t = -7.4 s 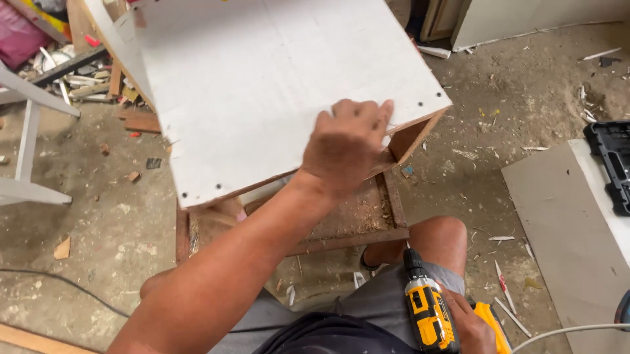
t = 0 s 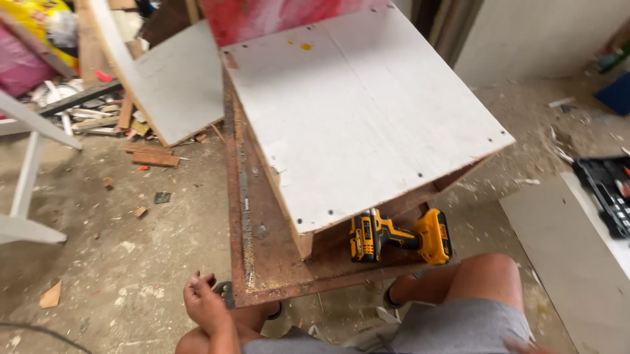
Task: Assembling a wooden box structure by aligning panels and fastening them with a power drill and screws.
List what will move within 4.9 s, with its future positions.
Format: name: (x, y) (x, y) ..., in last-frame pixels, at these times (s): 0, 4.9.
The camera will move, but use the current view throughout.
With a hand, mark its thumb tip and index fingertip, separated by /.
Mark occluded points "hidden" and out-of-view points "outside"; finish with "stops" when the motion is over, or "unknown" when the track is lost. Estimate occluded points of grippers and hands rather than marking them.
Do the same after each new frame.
white-panelled wooden box frame: (359, 123) (343, 102)
yellow and black cordless drill: (394, 236) (429, 318)
left hand: (194, 277)/(200, 273) (323, 176)/(285, 155)
right hand: (485, 330)/(479, 300) (443, 298)/(414, 304)

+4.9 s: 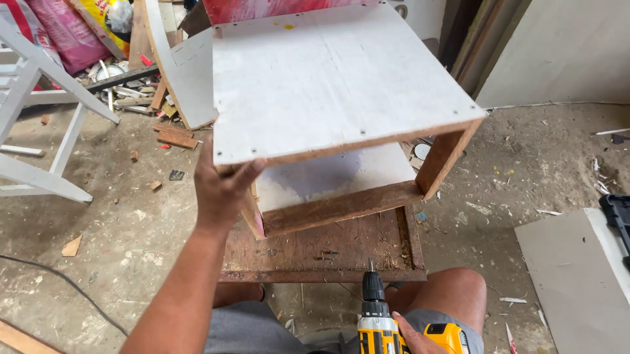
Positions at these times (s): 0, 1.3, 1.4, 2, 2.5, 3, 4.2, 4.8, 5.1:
white-panelled wooden box frame: (335, 103) (327, 128) (327, 128) (328, 125) (328, 124) (334, 117) (334, 121) (326, 110) (324, 114)
yellow and black cordless drill: (394, 332) (400, 346) (402, 347) (401, 344) (402, 347) (400, 344) (473, 175) (535, 169) (463, 198)
left hand: (259, 165)/(239, 143) (232, 200)/(241, 180) (233, 200)/(240, 180) (247, 212)/(244, 180) (232, 213)/(244, 175) (195, 121)/(224, 123) (249, 118)/(258, 116) (338, 149)/(329, 188) (276, 193)/(272, 165)
right hand: (407, 314)/(379, 315) outside/(399, 308) outside/(401, 308) outside/(401, 310) outside/(404, 311) outside/(402, 309) (474, 170)/(458, 130) (546, 131)/(539, 109) unknown

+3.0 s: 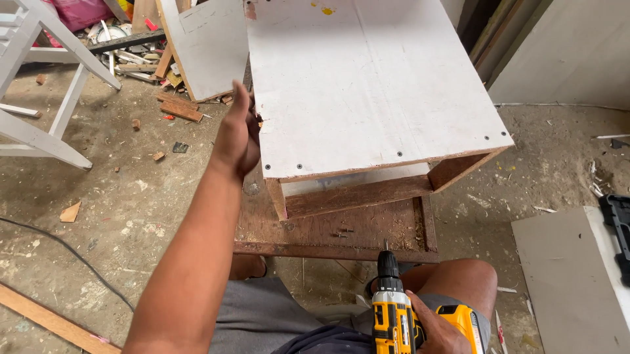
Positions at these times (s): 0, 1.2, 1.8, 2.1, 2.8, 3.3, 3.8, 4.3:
white-panelled wooden box frame: (366, 93) (366, 98) (362, 85) (360, 89) (360, 85) (357, 80) (450, 60) (555, 63)
yellow and black cordless drill: (408, 321) (528, 164) (559, 163) (480, 188) (337, 234) (331, 235) stops
left hand: (238, 82)/(253, 91) (283, 86)/(292, 86) (372, 125)/(361, 164) (305, 166)/(300, 137) (273, 152)/(222, 113) (274, 139)/(239, 117) (379, 27)/outside outside
right hand: (394, 347)/(412, 289) (531, 149)/(508, 111) (574, 124)/(567, 102) unknown

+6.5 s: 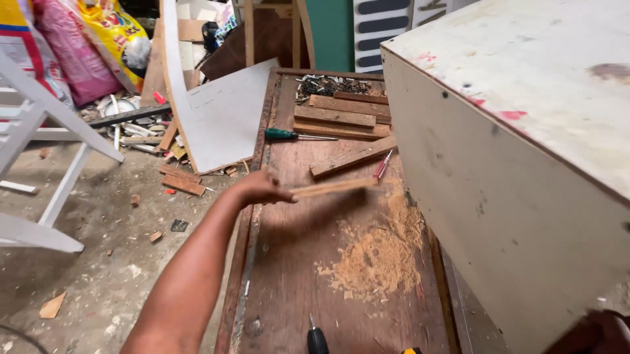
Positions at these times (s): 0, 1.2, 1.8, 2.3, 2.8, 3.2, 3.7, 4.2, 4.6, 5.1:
white-panelled wooden box frame: (522, 167) (530, 170) (442, 206) (355, 187) (365, 190) (363, 204) (367, 209) (363, 204) (374, 231) (374, 231)
yellow and black cordless drill: (330, 344) (330, 344) (330, 344) (330, 344) (330, 344) (330, 344) (330, 344) (330, 344) (330, 344) outside
short flat wooden strip: (327, 188) (317, 265) (13, 267) (129, 316) (180, 287) outside (341, 324) (353, 302) stops
left hand: (296, 200)/(276, 202) (287, 286)/(279, 262) outside/(164, 288) (217, 316)/(215, 316) (230, 330)/(229, 314) outside (311, 345)/(304, 318) (332, 309)/(331, 291) (337, 318)/(330, 292) (334, 305)/(338, 287)
right hand: (600, 309)/(600, 329) (578, 311)/(585, 328) (533, 310)/(568, 323) (450, 289)/(482, 295) (448, 297)/(484, 288) (436, 313)/(471, 301) (438, 320)/(468, 311) (468, 322)/(479, 306) outside outside

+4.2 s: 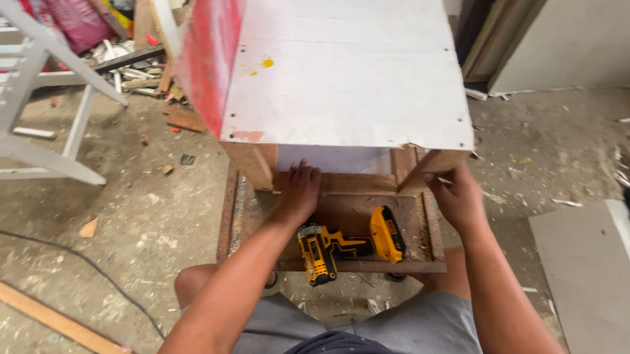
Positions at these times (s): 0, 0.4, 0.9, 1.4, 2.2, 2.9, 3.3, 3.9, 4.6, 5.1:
white-panelled wooden box frame: (340, 88) (342, 95) (342, 95) (342, 95) (342, 95) (336, 102) (338, 104) (337, 105) (331, 104) (331, 104)
yellow and black cordless drill: (343, 246) (343, 246) (360, 259) (364, 260) (354, 267) stops
short flat wooden strip: (337, 183) (336, 184) (338, 185) (337, 184) (332, 185) (346, 185) (349, 188) (345, 189) (330, 187) (336, 189)
left hand: (319, 190)/(317, 175) (323, 197)/(317, 176) (320, 186)/(324, 174) (331, 195)/(327, 168) (316, 183)/(310, 172) (272, 172)/(244, 154) (273, 170)/(247, 159) (272, 174)/(243, 156) (276, 194)/(264, 191) (315, 197)/(327, 180)
right hand: (428, 179)/(439, 167) (366, 255)/(361, 239) (361, 270)/(332, 237) (368, 271)/(340, 240) (351, 218)/(342, 198) (309, 190)/(296, 174) (308, 196)/(296, 181) (290, 198)/(281, 172) (365, 196)/(352, 181) (373, 156)/(365, 144)

